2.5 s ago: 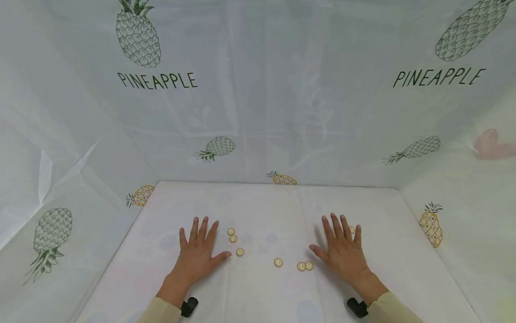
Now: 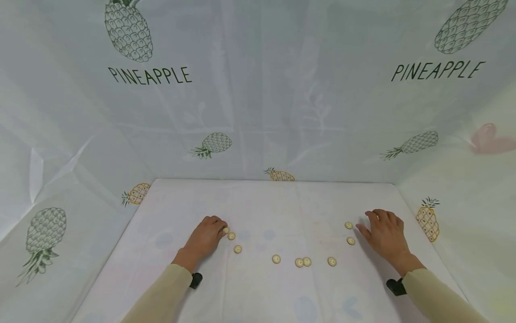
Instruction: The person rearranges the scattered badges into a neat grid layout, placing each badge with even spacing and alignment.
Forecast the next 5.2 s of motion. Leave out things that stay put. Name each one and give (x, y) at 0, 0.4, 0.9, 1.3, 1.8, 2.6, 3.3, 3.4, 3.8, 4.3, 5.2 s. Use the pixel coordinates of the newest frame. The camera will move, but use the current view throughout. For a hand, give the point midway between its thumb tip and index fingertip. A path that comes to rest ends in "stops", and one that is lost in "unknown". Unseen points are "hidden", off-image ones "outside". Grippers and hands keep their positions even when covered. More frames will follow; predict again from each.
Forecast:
right hand: (368, 224) (357, 229) (352, 228) stops

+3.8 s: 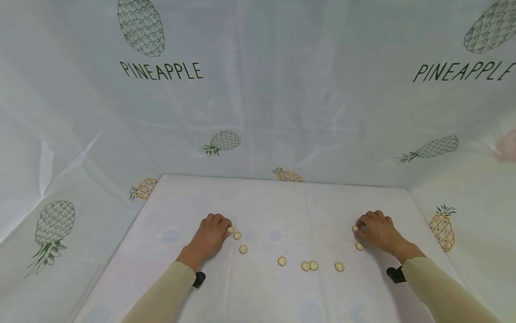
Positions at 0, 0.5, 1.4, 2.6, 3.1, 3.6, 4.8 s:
round gold badge: (355, 228) (355, 228) (354, 227) (354, 228) (352, 224) (347, 223) (316, 210)
right hand: (361, 234) (361, 234) (361, 233) (361, 232) (359, 228) (355, 226) (322, 213)

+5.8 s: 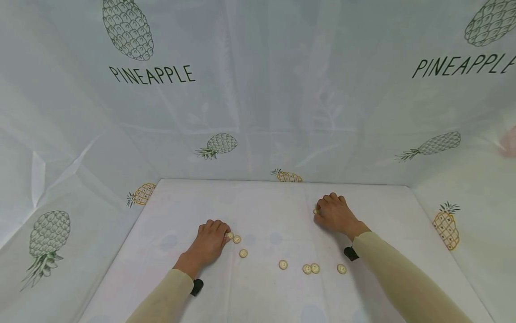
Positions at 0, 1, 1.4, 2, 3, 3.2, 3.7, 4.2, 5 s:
right hand: (322, 215) (321, 213) (322, 211) (353, 218) (368, 252) (367, 253) (367, 254) (362, 253) (360, 252)

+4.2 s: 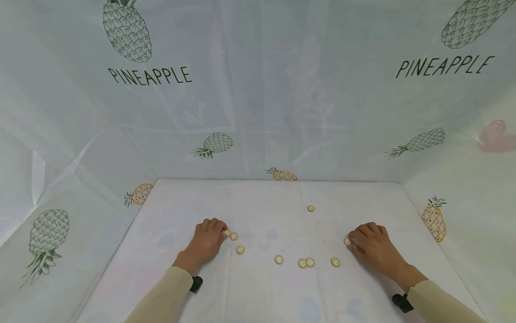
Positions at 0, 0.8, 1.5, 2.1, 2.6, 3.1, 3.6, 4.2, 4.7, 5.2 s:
round gold badge: (347, 240) (346, 241) (344, 236) (334, 227) (318, 216) (299, 209) (294, 208) stops
right hand: (354, 246) (352, 245) (352, 237) (342, 229) (323, 219) (305, 211) (300, 210) (299, 210) (298, 210) (310, 205)

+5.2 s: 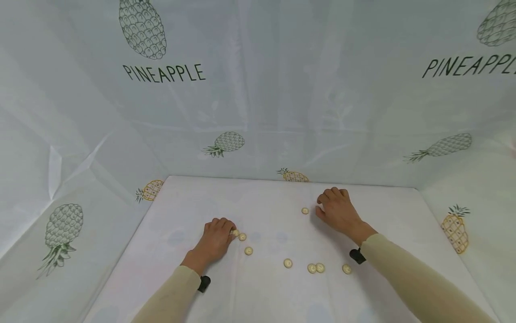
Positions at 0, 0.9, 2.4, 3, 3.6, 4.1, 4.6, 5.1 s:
round gold badge: (347, 268) (347, 268) (344, 265) (344, 266) (341, 261) (338, 257) (333, 249) (325, 235)
right hand: (322, 208) (356, 264) (347, 271) (349, 272) (349, 263) (347, 260) (342, 252) (332, 237)

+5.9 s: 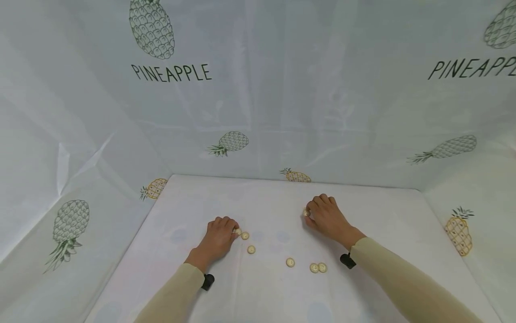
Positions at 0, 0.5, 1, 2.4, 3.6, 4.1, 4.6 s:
round gold badge: (306, 213) (292, 209) stops
right hand: (312, 216) (298, 210) (294, 212) (292, 212) (311, 222) (332, 236) (331, 258)

